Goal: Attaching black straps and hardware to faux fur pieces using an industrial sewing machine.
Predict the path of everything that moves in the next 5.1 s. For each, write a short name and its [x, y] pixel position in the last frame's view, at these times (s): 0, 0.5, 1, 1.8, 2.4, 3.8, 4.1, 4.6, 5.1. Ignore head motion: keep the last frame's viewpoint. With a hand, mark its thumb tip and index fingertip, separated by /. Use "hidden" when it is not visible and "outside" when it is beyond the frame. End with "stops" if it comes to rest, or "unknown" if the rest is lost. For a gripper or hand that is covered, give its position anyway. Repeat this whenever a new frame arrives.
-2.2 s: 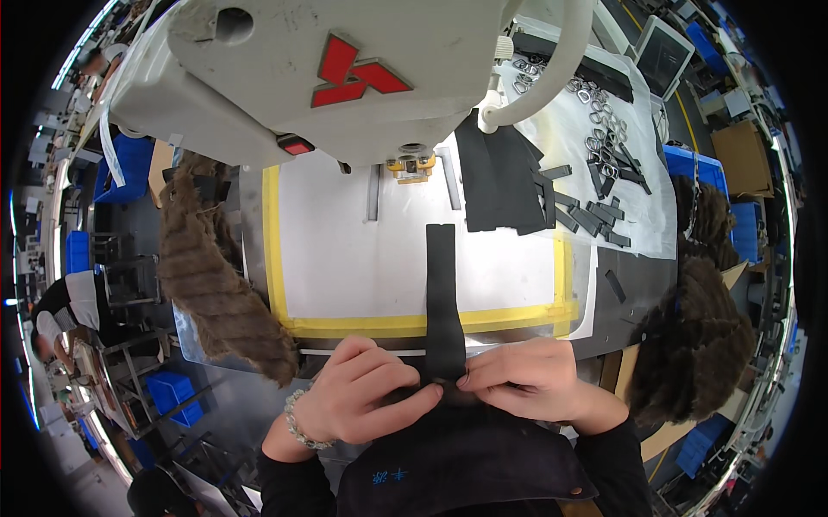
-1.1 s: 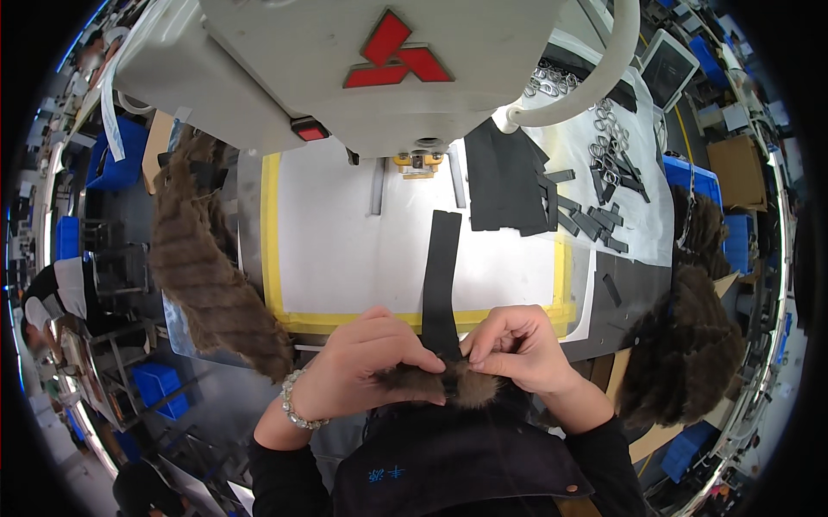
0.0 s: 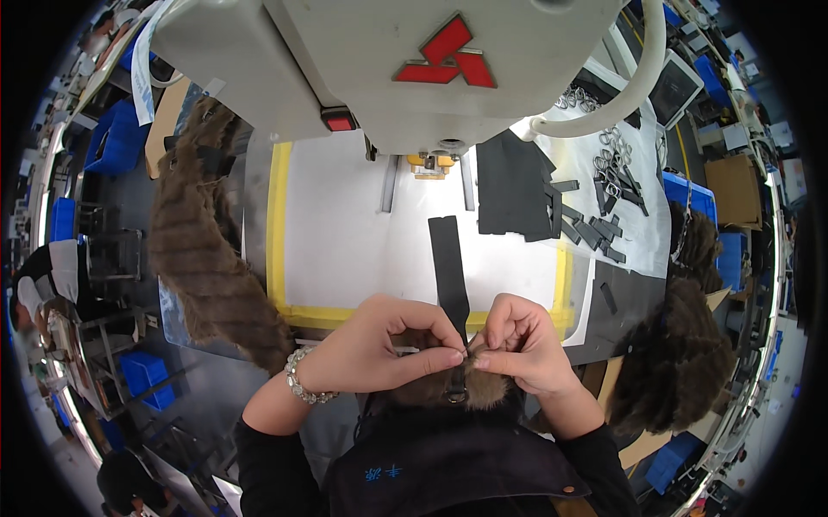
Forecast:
brown faux fur piece with black strap attached: [453, 385] [459, 384] [659, 403] [701, 344] stops
wide black strap: hidden hidden hidden hidden [482, 203] [456, 185] [426, 184] [448, 203] [434, 185]
left hand: [456, 361]/[456, 356] [463, 358]/[463, 353] [429, 334]/[442, 292] [483, 216]/[512, 200] [486, 222]/[489, 173] [430, 242]/[439, 235] [411, 224]/[421, 212] [437, 267]/[448, 261] [431, 237]/[437, 223]
right hand: [477, 361]/[495, 342] [482, 357]/[509, 336] [741, 408]/[743, 396] [714, 323]/[725, 315] [493, 212]/[495, 202] [501, 201]/[491, 152] [501, 202]/[486, 162] [496, 172]/[456, 135] [492, 165]/[470, 146]

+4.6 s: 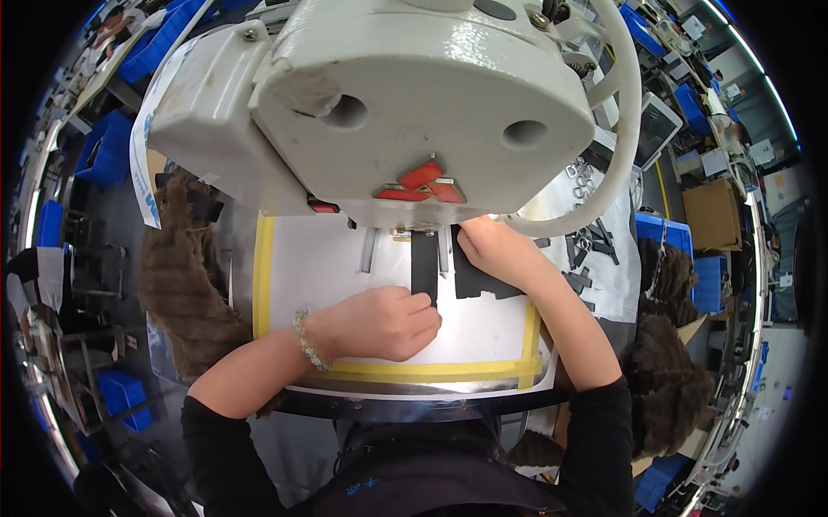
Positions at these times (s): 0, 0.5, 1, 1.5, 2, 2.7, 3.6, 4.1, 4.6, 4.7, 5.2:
wide black strap: [424, 262] [411, 244] [396, 303] [401, 244] [406, 243] [411, 235] stops
brown faux fur piece: [184, 282] [184, 282] [184, 282] [184, 282] [184, 282] [184, 282] [184, 282] [195, 318] [213, 336] [214, 347] [361, 378]
left hand: [414, 320]/[424, 316] [408, 293]/[414, 280] [401, 273]/[418, 244] [424, 311]/[421, 266] [421, 315]/[427, 265] [426, 314]/[434, 255] [419, 310]/[417, 254] [172, 261]/[155, 221] [174, 287]/[176, 275] [220, 305]/[229, 302] [434, 456]/[433, 451]
right hand: [471, 230]/[434, 197] [468, 225]/[447, 207] [459, 235]/[453, 225] [455, 238]/[448, 226] [452, 236]/[443, 219] [455, 235]/[445, 214] [454, 235]/[446, 217] [456, 284]/[440, 249] [432, 327]/[408, 300] [437, 308]/[408, 282] [439, 385]/[393, 378]

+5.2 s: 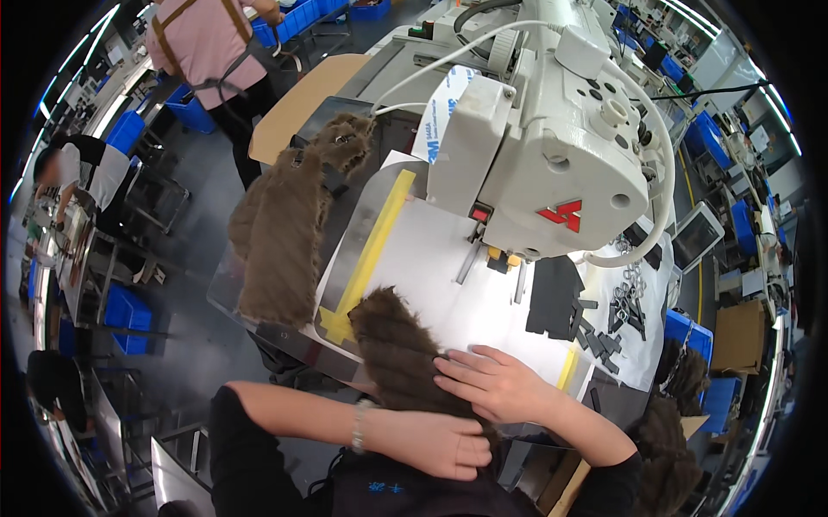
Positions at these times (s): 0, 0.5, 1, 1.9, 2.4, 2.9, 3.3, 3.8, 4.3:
brown faux fur piece: [411, 375] [440, 395] [467, 369] [463, 380] [462, 385] [461, 387] [475, 360] [473, 348] [468, 347]
left hand: [452, 461]/[454, 456] [416, 341]/[418, 320] [470, 319]/[487, 300] [462, 344]/[476, 331] [457, 352]/[471, 339] [459, 350]/[468, 337] [471, 313]/[485, 300] [472, 282]/[480, 277] [468, 280]/[472, 277]
right hand: [475, 402]/[443, 381] [475, 365]/[445, 360] [517, 330]/[503, 313] [499, 363]/[497, 343] [495, 364]/[494, 351] [497, 361]/[497, 350] [511, 332]/[510, 317] [513, 305]/[512, 293] [517, 303]/[513, 292]

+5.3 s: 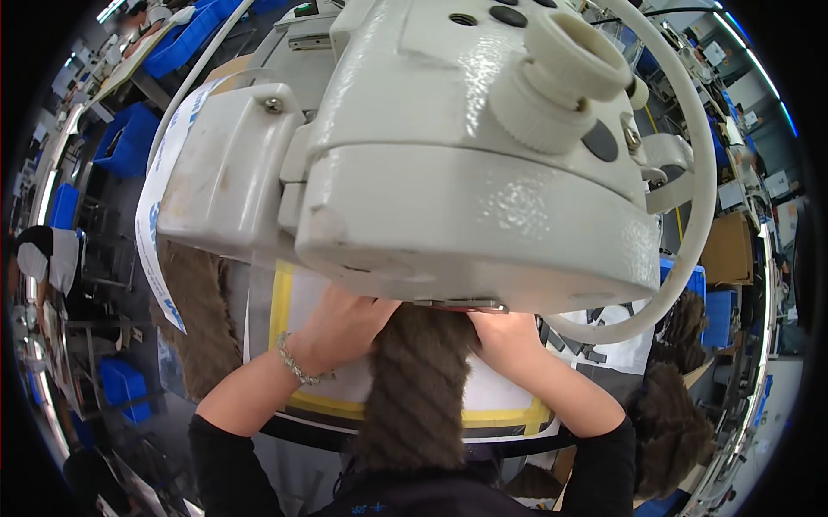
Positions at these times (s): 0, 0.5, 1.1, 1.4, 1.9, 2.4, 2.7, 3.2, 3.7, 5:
brown faux fur piece: [417, 377] [417, 381] [416, 391] [417, 381] [420, 376] [415, 400] [410, 413] [416, 399] [419, 374] [413, 386]
left hand: [393, 306]/[403, 291] [399, 320]/[409, 297] [386, 320]/[401, 297] [392, 319]/[410, 303] [397, 317]/[407, 308] [387, 324]/[402, 309] [383, 324]/[408, 300] [394, 313]/[423, 289] [400, 312]/[403, 310] [432, 342]/[454, 313]
right hand: [466, 320]/[449, 296] [470, 321]/[456, 303] [467, 324]/[457, 307] [472, 322]/[459, 307] [478, 320]/[458, 296] [468, 314]/[460, 294] [454, 323]/[453, 309] [462, 323]/[460, 308] [478, 320]/[461, 296] [457, 396]/[444, 365]

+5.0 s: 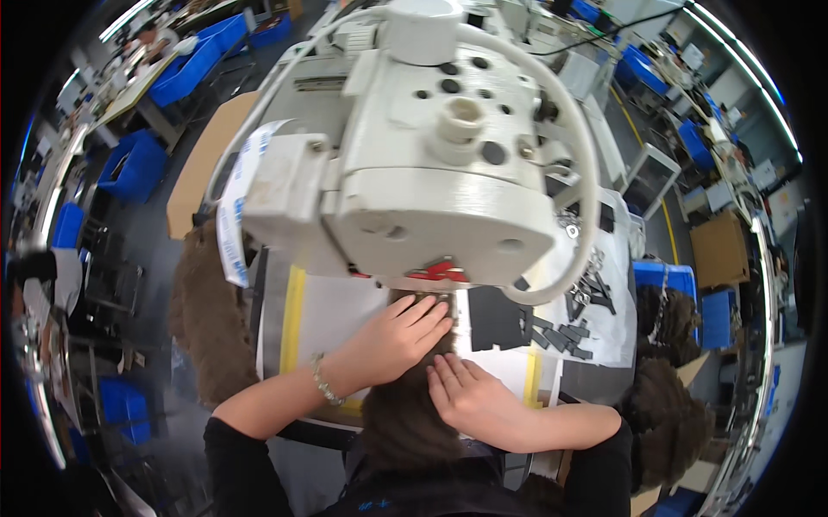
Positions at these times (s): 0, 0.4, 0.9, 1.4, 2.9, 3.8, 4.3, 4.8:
small black loop strip: hidden [580, 296] [527, 322] [434, 389] [437, 295] [422, 295] stops
left hand: [427, 346]/[445, 319] [425, 388]/[441, 336] [425, 383]/[443, 346] [425, 368]/[433, 369] [411, 318]/[416, 295] [397, 315]/[409, 294] [398, 307]/[409, 295] [403, 308]/[408, 297]
right hand: [452, 396]/[438, 366] [563, 312]/[577, 302] [522, 328]/[533, 323] [431, 398]/[439, 384] [451, 307]/[448, 296] [435, 303]/[430, 297] [432, 311]/[428, 302] [426, 308]/[431, 299]

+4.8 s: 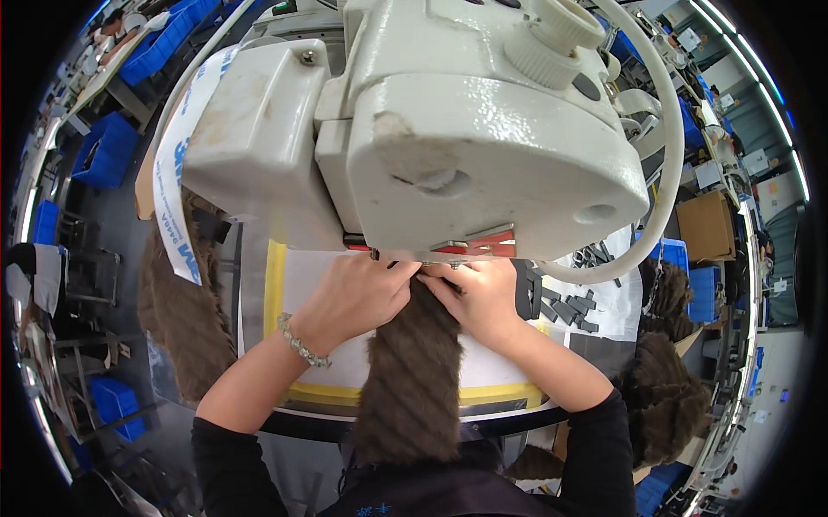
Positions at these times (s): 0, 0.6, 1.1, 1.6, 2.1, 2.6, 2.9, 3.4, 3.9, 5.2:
metal buckle with black tab: hidden [598, 267] [587, 269] [545, 272] [432, 268] [428, 267] [430, 274] [428, 270] [431, 266] [430, 261]
left hand: [399, 280]/[404, 267] [414, 281]/[399, 269] [411, 277]/[402, 262] [411, 274]/[400, 264] [415, 273]/[404, 265] [414, 271]/[407, 261] [407, 276]/[411, 258] [402, 271]/[418, 251] [403, 271]/[417, 255] [419, 274]/[412, 254]
right hand: [425, 279]/[431, 269] [597, 267]/[598, 261] [584, 277]/[587, 260] [548, 274]/[549, 265] [437, 277]/[442, 271] [427, 280]/[437, 269] [433, 282]/[437, 262] [442, 282]/[435, 262] [433, 280]/[444, 261] [439, 263]/[443, 253]

